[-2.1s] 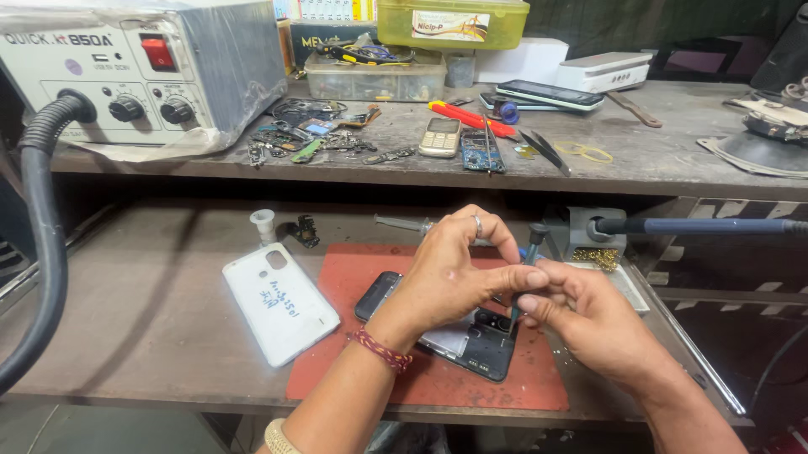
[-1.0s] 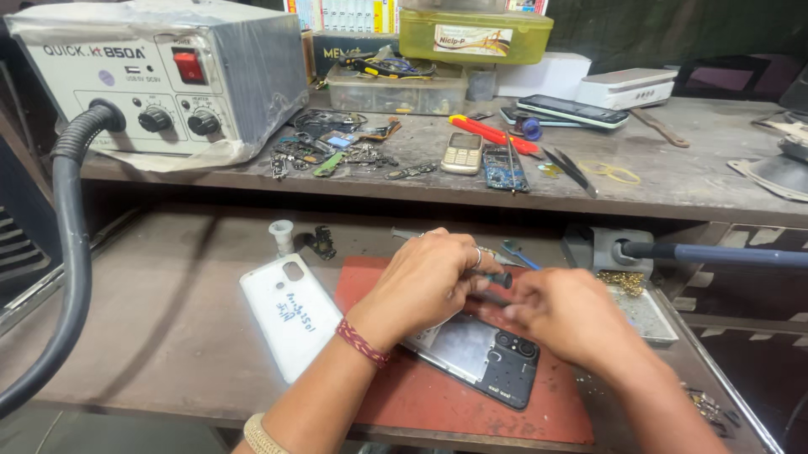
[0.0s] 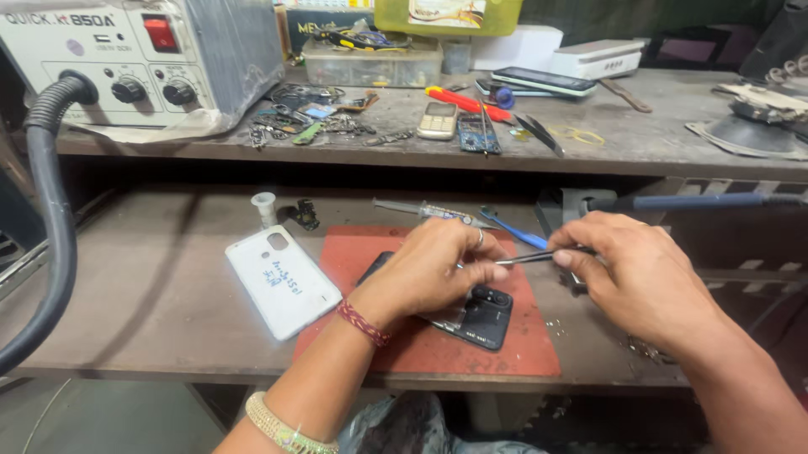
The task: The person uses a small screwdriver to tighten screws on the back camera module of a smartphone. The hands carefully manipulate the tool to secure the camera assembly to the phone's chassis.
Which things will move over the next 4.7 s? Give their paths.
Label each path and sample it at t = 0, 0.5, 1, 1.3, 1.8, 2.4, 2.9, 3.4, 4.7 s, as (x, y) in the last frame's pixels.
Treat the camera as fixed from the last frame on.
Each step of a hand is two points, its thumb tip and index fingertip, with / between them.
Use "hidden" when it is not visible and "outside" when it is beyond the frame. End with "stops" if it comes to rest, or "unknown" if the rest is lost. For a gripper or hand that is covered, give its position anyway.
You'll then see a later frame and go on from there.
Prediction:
black tweezers: (545, 256) (544, 284) (530, 287) (530, 287) (529, 288) (526, 289) (520, 293) (516, 296) (514, 299)
left hand: (502, 277)/(499, 262) (476, 291)/(483, 280) stops
right hand: (556, 257)/(560, 253) (554, 289)/(550, 268) (542, 292)/(539, 278) (543, 290)/(542, 282) (545, 289)/(544, 281) (543, 286)/(545, 284) (533, 285)/(532, 291) (541, 283)/(528, 292) (546, 290)/(529, 298)

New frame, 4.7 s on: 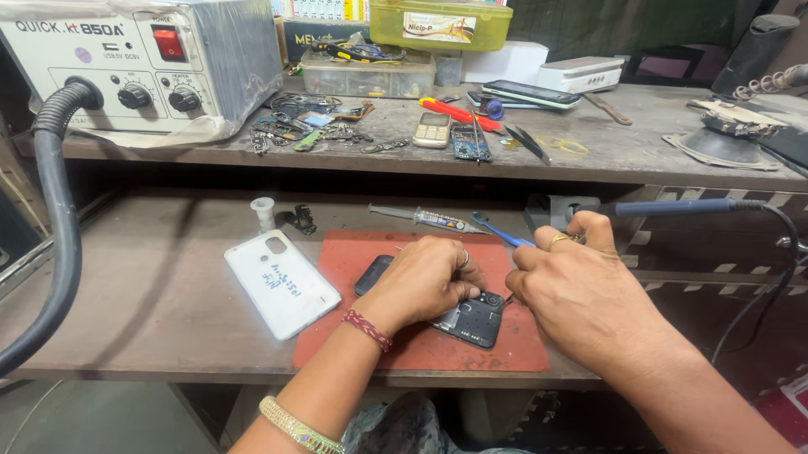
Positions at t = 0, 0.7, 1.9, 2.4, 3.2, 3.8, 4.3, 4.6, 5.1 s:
small teal and black screwdriver: hidden hidden hidden hidden (457, 267) (471, 227) (516, 241) (516, 266) (522, 244)
black tweezers: (510, 298) (509, 307) hidden hidden (504, 256) (504, 236) (518, 275) stops
left hand: (473, 294)/(475, 282) (473, 294)/(477, 284) (471, 295)/(474, 282) (472, 296)/(478, 285) (448, 260)/(459, 249) (464, 230)/(467, 218) (471, 300)/(479, 278) (469, 319)/(478, 291) (474, 306)/(482, 275)
right hand: (539, 290)/(524, 297) (544, 294)/(528, 298) (531, 304)/(523, 310) (525, 308)/(525, 313) (500, 280)/(502, 265) (485, 266)/(488, 236) (509, 259)/(519, 268) (509, 277)/(517, 290) (513, 256)/(517, 271)

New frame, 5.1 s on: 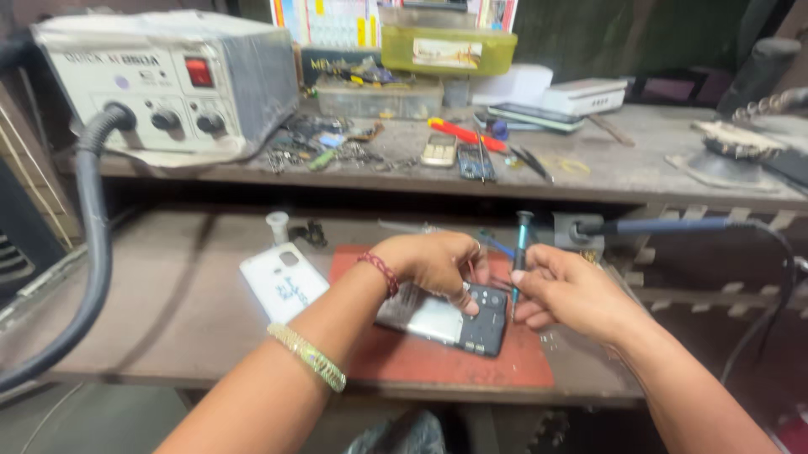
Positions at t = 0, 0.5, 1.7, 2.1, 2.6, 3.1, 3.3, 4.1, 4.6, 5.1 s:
small teal and black screwdriver: (520, 260) (535, 232) (534, 228) (532, 224) (506, 254) (494, 262) (492, 262) (493, 256) (544, 224) (551, 238)
black smartphone with back cover removed: (436, 315) (447, 293) (433, 285) (430, 285) (428, 291) (423, 294) (423, 293) (422, 288) (473, 283) (473, 286)
left hand: (473, 319)/(482, 289) (472, 291)/(492, 280) (469, 269)/(483, 248) (468, 267)/(491, 243) (465, 269)/(478, 249) (461, 271)/(478, 251) (458, 270)/(476, 253) (458, 266)/(473, 246) (463, 272)/(493, 264) (461, 283)/(487, 279)
right hand: (511, 272)/(516, 286) (522, 243)/(527, 250) (515, 246)/(532, 256) (521, 243)/(524, 242) (498, 280)/(503, 265) (486, 279)/(498, 269) (483, 276)/(492, 266) (484, 271)/(491, 260) (528, 230)/(524, 241) (531, 233)/(525, 241)

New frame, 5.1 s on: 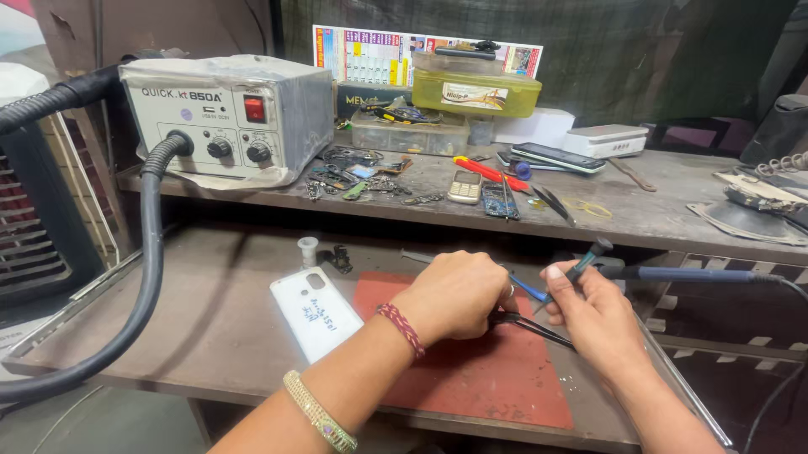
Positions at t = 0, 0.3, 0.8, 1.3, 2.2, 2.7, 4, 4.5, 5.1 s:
small teal and black screwdriver: (571, 276) (567, 279) (573, 275) (577, 272) (559, 289) (539, 293) (521, 298) stops
black smartphone with back cover removed: (492, 319) (491, 314) (449, 305) (453, 317) (452, 324) (455, 330) stops
left hand: (481, 316)/(507, 313) (476, 315)/(505, 308) (483, 278)/(505, 263) (487, 300)/(510, 287) (491, 307)/(513, 297) (494, 313)/(518, 303) (489, 313)/(500, 306) (491, 320)/(504, 307) (496, 322)/(498, 312)
right hand: (551, 270)/(544, 277) (549, 276)/(545, 276) (558, 269)/(551, 267) (563, 264)/(559, 266) (548, 283)/(541, 286) (526, 293)/(519, 294) (509, 307)/(506, 305) (507, 313)/(507, 309) (508, 316)/(526, 314)

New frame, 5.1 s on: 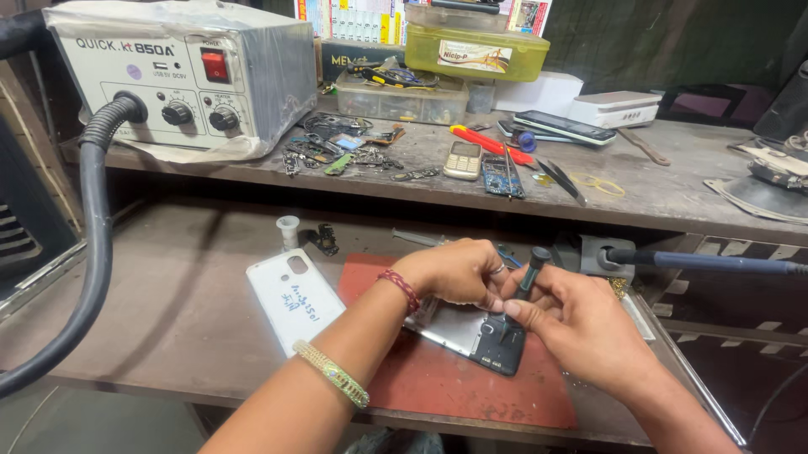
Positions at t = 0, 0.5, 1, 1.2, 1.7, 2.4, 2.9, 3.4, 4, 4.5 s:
small teal and black screwdriver: (523, 290) (525, 294) (522, 296) (524, 299) (515, 310) (514, 300) (501, 303) (514, 294) (508, 297) (523, 300)
left hand: (496, 314)/(499, 302) (491, 317)/(503, 305) (523, 278)/(555, 269) (532, 287)/(571, 269) (536, 302)/(526, 272) (538, 309)/(509, 280) (524, 294)/(541, 268) (546, 320)/(495, 295) (530, 304)/(520, 282) (538, 294)/(535, 276)
right hand: (510, 309)/(530, 306) (509, 310)/(512, 308) (514, 317)/(503, 305) (515, 320)/(502, 309) (495, 332)/(506, 319) (516, 333)/(522, 325) (505, 326)/(493, 274) (511, 337)/(501, 310) (509, 318)/(490, 279) (513, 328)/(498, 307)

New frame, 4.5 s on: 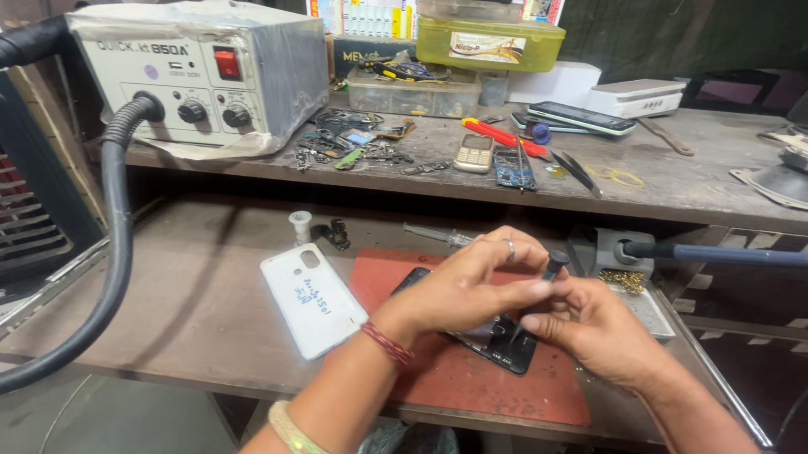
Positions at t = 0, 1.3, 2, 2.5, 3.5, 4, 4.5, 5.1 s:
small teal and black screwdriver: (538, 295) (519, 283) (521, 279) (547, 282) stops
left hand: (553, 290)/(550, 271) (548, 311)/(504, 283) (543, 295)/(513, 261) (525, 272)/(543, 265) (538, 271)/(558, 258) (532, 265)/(546, 250) (533, 267)/(545, 254) (535, 274)/(548, 258)
right hand: (528, 324)/(512, 303) (518, 328)/(527, 310) (512, 323)/(518, 302) (534, 310)/(525, 281) (537, 295)/(521, 282) (538, 298)/(526, 287) (540, 300)/(522, 285) (539, 301)/(522, 293)

